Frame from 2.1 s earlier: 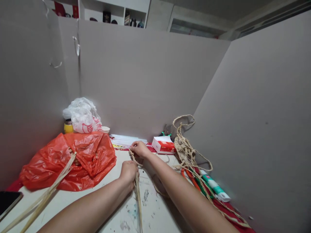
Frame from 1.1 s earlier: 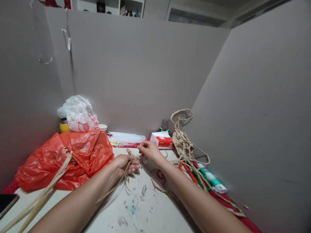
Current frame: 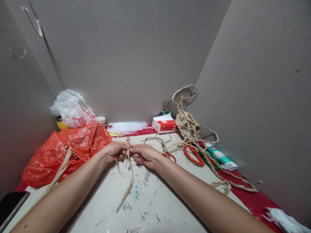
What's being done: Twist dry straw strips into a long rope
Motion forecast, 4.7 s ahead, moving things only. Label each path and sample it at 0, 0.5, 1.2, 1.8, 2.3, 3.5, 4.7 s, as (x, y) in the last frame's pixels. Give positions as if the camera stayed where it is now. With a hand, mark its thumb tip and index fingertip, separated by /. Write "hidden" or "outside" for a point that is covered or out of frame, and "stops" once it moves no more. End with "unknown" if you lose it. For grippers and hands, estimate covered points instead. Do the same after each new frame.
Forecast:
left hand: (130, 148)/(133, 147) (131, 152)/(131, 151) (130, 150)/(130, 149) (130, 151)/(130, 151) (129, 151)/(132, 154) (132, 153)/(132, 157) (131, 151)/(129, 156)
right hand: (129, 152)/(130, 150) (131, 151)/(135, 154) (127, 149)/(131, 151) (131, 150)/(132, 155) (129, 150)/(133, 155) (132, 150)/(132, 152) (134, 153)/(135, 157)

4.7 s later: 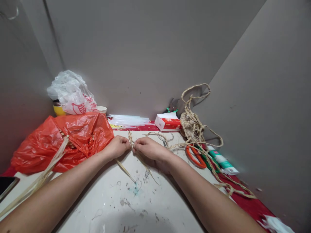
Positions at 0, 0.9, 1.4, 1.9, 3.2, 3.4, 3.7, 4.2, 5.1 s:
left hand: (132, 145)/(130, 150) (133, 143)/(125, 145) (133, 145)/(131, 148) (133, 146)/(130, 149) (134, 146)/(132, 150) (133, 147)/(134, 152) (135, 150)/(137, 152) (129, 141)/(129, 143) (132, 145)/(132, 149)
right hand: (136, 147)/(136, 152) (136, 137)/(137, 142) (134, 149)/(134, 150) (133, 148)/(137, 153) (135, 147)/(137, 152) (133, 147)/(136, 153) (133, 146)/(135, 151) (132, 146)/(132, 148) (134, 148)/(135, 152)

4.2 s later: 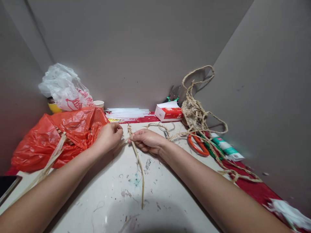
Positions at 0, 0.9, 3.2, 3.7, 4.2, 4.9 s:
braided straw rope with loose ends: (130, 135) (129, 134) hidden hidden (123, 137) (126, 135)
thin dry straw strip: (40, 174) (40, 174) (40, 174) (25, 204) (130, 124) (157, 141)
long flat dry straw strip: (49, 166) (49, 166) (49, 111) (48, 132) stops
left hand: (127, 135)/(127, 136) (131, 138)/(131, 142) unknown
right hand: (130, 139)/(131, 141) (133, 141)/(134, 145) (67, 110)/(70, 113) (26, 197)/(27, 199) (109, 122)/(117, 121) (151, 136)/(148, 137)

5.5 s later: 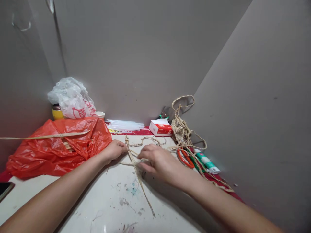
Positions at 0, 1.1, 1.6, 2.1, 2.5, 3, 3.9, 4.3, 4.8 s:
thin dry straw strip: (135, 164) (136, 161) (135, 162) (137, 163) (137, 164) (138, 166) (139, 165) (142, 177) (115, 186)
right hand: (141, 164)/(142, 165) (136, 151)/(136, 152) (136, 152)/(137, 153) (135, 152)/(135, 155) (136, 150)/(137, 152) (138, 149)/(139, 153) (139, 152)/(141, 157) (129, 157)/(129, 162) (128, 146)/(130, 154)

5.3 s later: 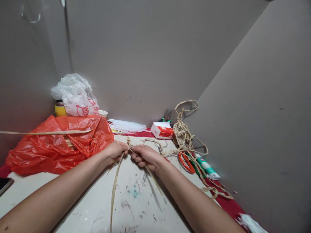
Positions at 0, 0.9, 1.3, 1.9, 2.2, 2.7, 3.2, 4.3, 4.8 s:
thin dry straw strip: (115, 183) (113, 183) (112, 186) (111, 191) (113, 192) (113, 192) (125, 179) (130, 173) (128, 167)
left hand: (132, 148)/(128, 152) (135, 149)/(135, 156) (132, 149)/(133, 154) (133, 154)/(136, 155) (136, 157)/(139, 155) (135, 147)/(134, 152) (134, 150)/(134, 153) (136, 152)/(133, 156) (136, 150)/(129, 152)
right hand: (131, 149)/(129, 153) (134, 149)/(137, 156) (132, 148)/(135, 152) (132, 150)/(136, 154) (132, 151)/(138, 153) (133, 150)/(137, 152) (133, 152)/(135, 157) (139, 152)/(141, 157) (133, 156)/(132, 161)

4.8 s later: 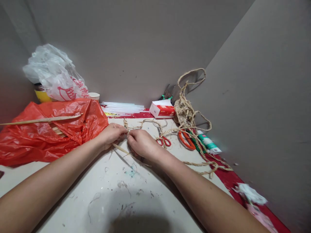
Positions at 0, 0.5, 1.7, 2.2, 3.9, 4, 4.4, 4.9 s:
braided straw rope with loose ends: (127, 127) (126, 129) (128, 128) (128, 129) hidden (117, 133) (123, 131) (123, 131)
thin dry straw strip: (121, 150) (116, 153) (119, 177) (124, 175) hidden hidden hidden hidden
long flat dry straw strip: (41, 120) (41, 120) (41, 120) (41, 120) (68, 125) (90, 125) (138, 137) (134, 143)
left hand: (129, 132)/(122, 136) (130, 131)/(124, 133) (132, 141)/(133, 140) (130, 133)/(130, 139) unknown
right hand: (127, 139)/(126, 144) (135, 122)/(136, 127) (129, 137)/(135, 138) (130, 136)/(129, 139) (52, 121)/(68, 125) (78, 122)/(92, 126) (132, 132)/(139, 132) (133, 139)/(137, 140)

